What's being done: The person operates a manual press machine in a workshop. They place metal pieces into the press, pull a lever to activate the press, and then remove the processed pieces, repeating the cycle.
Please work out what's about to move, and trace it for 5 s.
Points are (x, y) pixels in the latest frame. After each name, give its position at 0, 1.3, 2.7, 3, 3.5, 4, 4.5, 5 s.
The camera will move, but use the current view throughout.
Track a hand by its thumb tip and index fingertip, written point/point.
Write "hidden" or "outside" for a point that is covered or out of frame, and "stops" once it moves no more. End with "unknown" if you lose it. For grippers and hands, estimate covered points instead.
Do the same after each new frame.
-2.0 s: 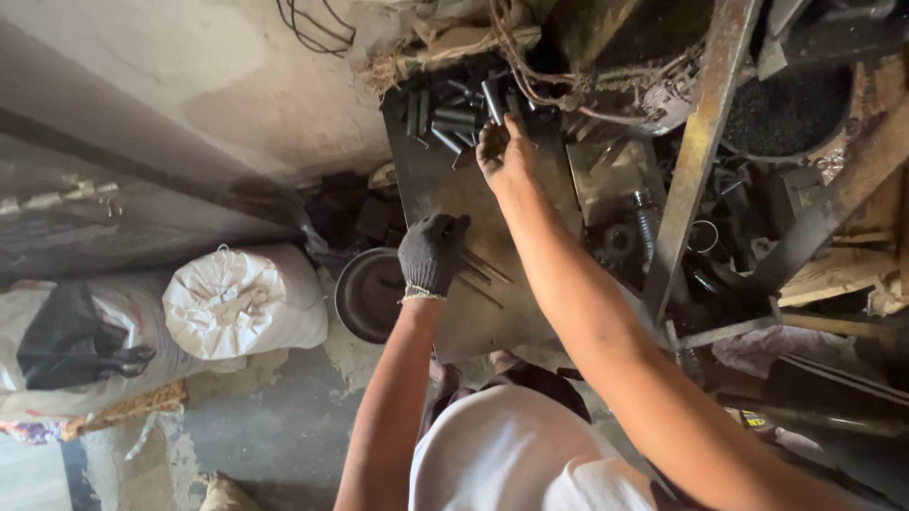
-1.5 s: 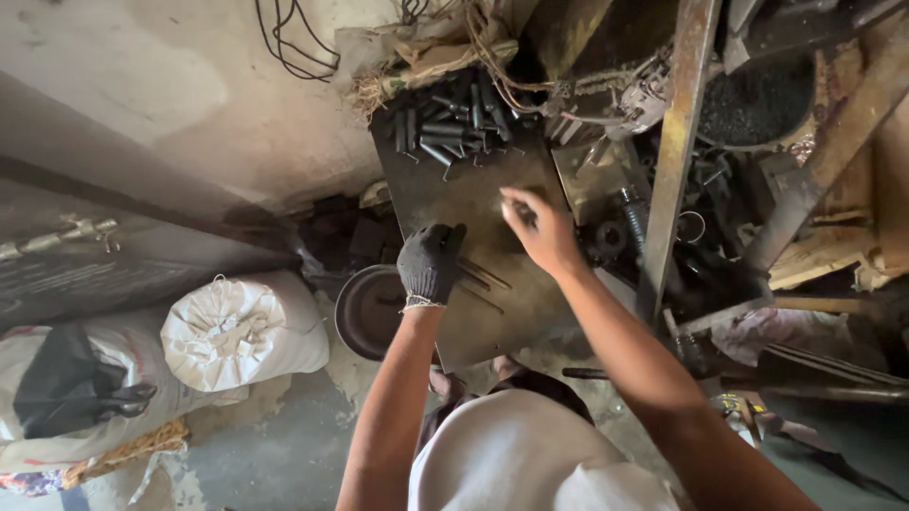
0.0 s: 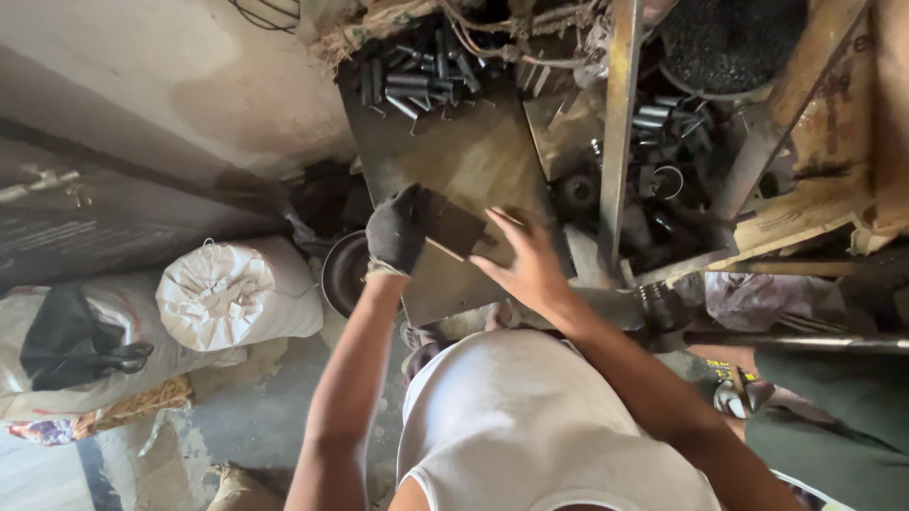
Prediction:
rectangular metal mold block: (453, 227) (467, 227) (492, 205) (556, 146) (585, 123) (568, 117) (580, 116) (587, 131)
clamp screw with long crossbar handle: (668, 341) (668, 341) (668, 341) (668, 341) (668, 341) (668, 341) (668, 341) (692, 332)
left hand: (431, 191)/(430, 190) (470, 244)/(470, 221) (507, 229)/(467, 176) (576, 171)/(516, 123) (580, 163)/(551, 77) (589, 141)/(566, 109) (594, 138)/(578, 108) (551, 195)/(544, 160)
right hand: (481, 259)/(497, 211) (525, 253)/(520, 250) (634, 241)/(646, 229) (639, 240)/(650, 230) (652, 145)/(649, 131) (603, 98)/(598, 99) (721, 47)/(707, 47) (710, 352)/(724, 336)

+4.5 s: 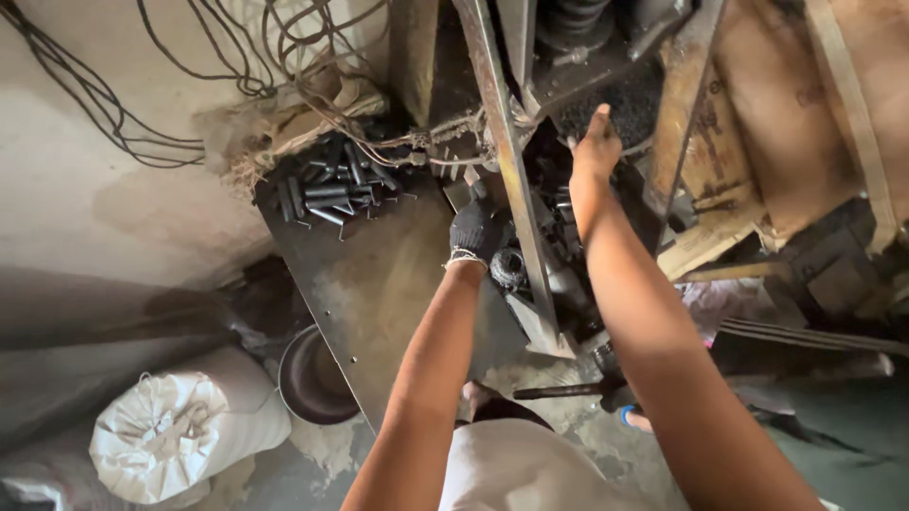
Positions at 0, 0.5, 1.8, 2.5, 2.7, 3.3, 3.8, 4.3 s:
rectangular metal mold block: (491, 192) (504, 206) stops
clamp screw with long crossbar handle: (614, 387) (639, 376) (615, 362) (610, 384) (605, 377) (587, 393) (602, 397) (609, 396)
left hand: (509, 207)/(488, 185) (482, 271)/(467, 240) (520, 466)/(498, 463) (541, 505)/(519, 506) (524, 483)/(510, 487) (533, 479)/(510, 486) (548, 485)/(530, 492) (553, 485)/(537, 487)
right hand: (593, 112)/(582, 112) (661, 397)/(669, 378) (722, 314)/(698, 306) (694, 287)/(680, 289) (711, 266)/(705, 269) (650, 176)/(650, 159) (648, 166)/(646, 153) (651, 163)/(650, 151)

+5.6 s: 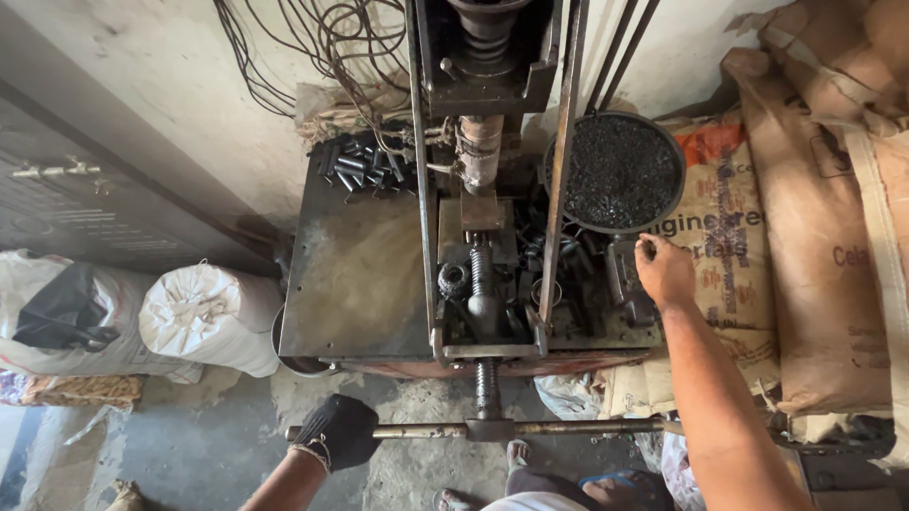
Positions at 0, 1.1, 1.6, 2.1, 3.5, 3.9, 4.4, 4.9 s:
rectangular metal mold block: (481, 213) (481, 213) (481, 213) (481, 213) (481, 213) (481, 213) (481, 213) (486, 187)
clamp screw with long crossbar handle: (489, 429) (489, 430) (482, 394) (479, 407) (498, 386) (510, 396) (502, 406) (496, 425)
small black press control lever: (648, 248) (648, 253) (657, 279) (660, 304) hidden hidden hidden hidden
left hand: (372, 439)/(361, 435) (379, 427)/(373, 421) (370, 397)/(362, 393) (361, 404)/(344, 401) (374, 349)/(382, 332) (359, 314)/(367, 305) (362, 315)/(369, 305) (480, 218)/(463, 168)
right hand: (639, 242)/(643, 235) (639, 242)/(640, 236) (655, 269)/(652, 264) (674, 285)/(679, 283) (556, 379)/(556, 372) (365, 402)/(383, 387) (400, 361)/(405, 354) (531, 172)/(540, 177)

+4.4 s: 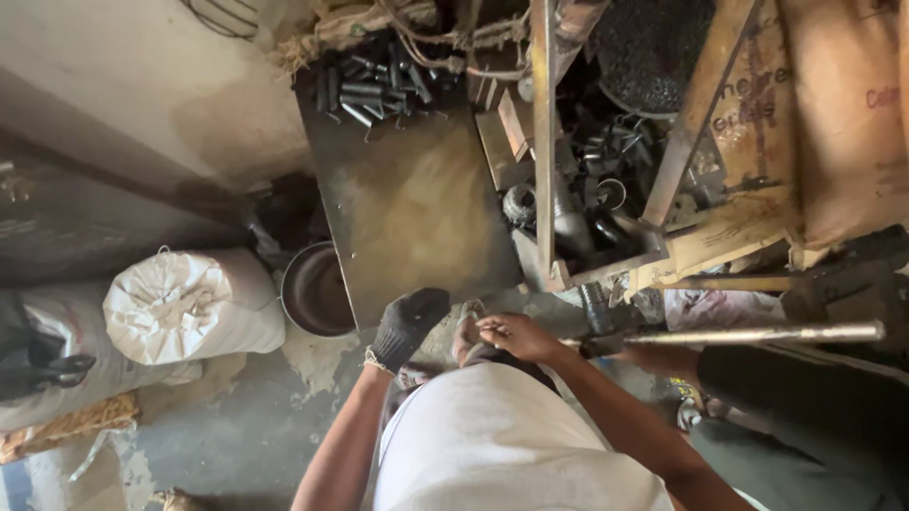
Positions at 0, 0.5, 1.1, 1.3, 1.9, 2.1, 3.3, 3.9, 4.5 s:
rectangular metal mold block: (520, 125) (527, 117) (501, 151) (439, 192) (399, 211) (395, 211) (411, 199) (406, 241) (396, 264)
small metal mold end plate: hidden hidden hidden hidden (429, 233) (453, 264) hidden hidden hidden
clamp screw with long crossbar handle: (602, 343) (607, 364) stops
left hand: (445, 308)/(445, 294) (538, 158)/(502, 101) (498, 186)/(483, 95) (456, 222)/(426, 149) (393, 218)/(362, 185) (391, 214)/(359, 181) (512, 143)/(510, 141) (389, 233)/(389, 208) (411, 286)/(410, 230)
right hand: (487, 336)/(484, 325) (577, 86)/(582, 89) (562, 142)/(559, 131) (587, 188)/(593, 177) (408, 250)/(439, 212) (429, 272)/(461, 236) (575, 254)/(581, 251) (498, 284)/(502, 269) (419, 278)/(421, 241)

